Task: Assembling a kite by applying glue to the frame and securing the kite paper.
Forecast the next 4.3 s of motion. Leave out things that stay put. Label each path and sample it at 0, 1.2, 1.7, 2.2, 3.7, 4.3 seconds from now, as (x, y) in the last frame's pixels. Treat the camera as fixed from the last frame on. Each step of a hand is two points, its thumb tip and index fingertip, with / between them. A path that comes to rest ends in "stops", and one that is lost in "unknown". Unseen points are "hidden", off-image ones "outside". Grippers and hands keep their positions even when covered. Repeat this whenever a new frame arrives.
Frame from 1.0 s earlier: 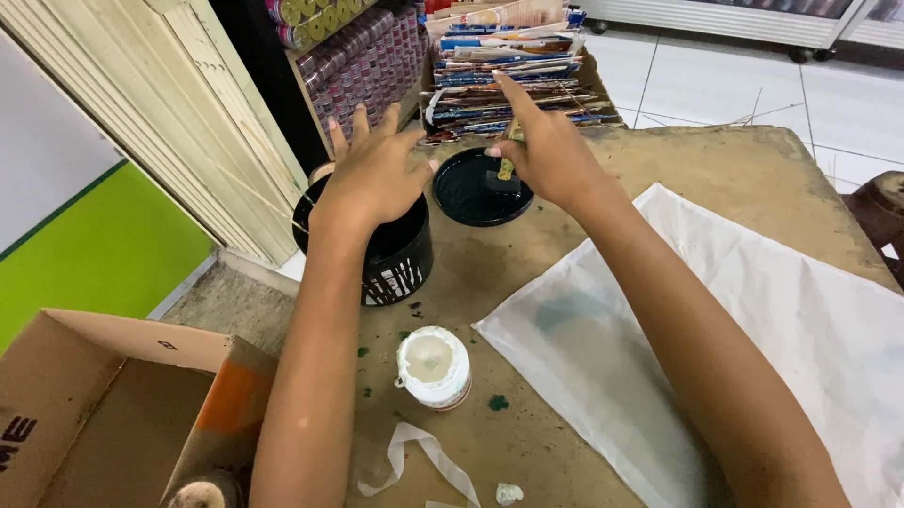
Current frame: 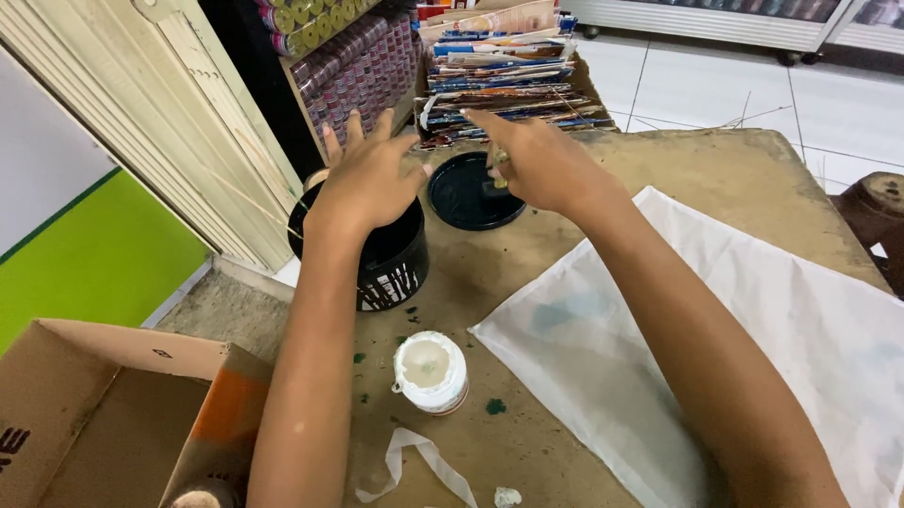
paintbrush with yellow handle: (499, 172) (493, 176) (544, 101) (818, 167) (707, 212) (689, 221)
left hand: (418, 174)/(413, 144) (426, 167)/(421, 140) (443, 138)/(434, 103) (623, 270)/(603, 252) (645, 311)/(605, 268) (666, 334)/(630, 271)
right hand: (502, 171)/(468, 116) (499, 180)/(467, 118) (559, 90)/(581, 7) (857, 161)/outside (719, 220)/(714, 179) (703, 225)/(687, 173)

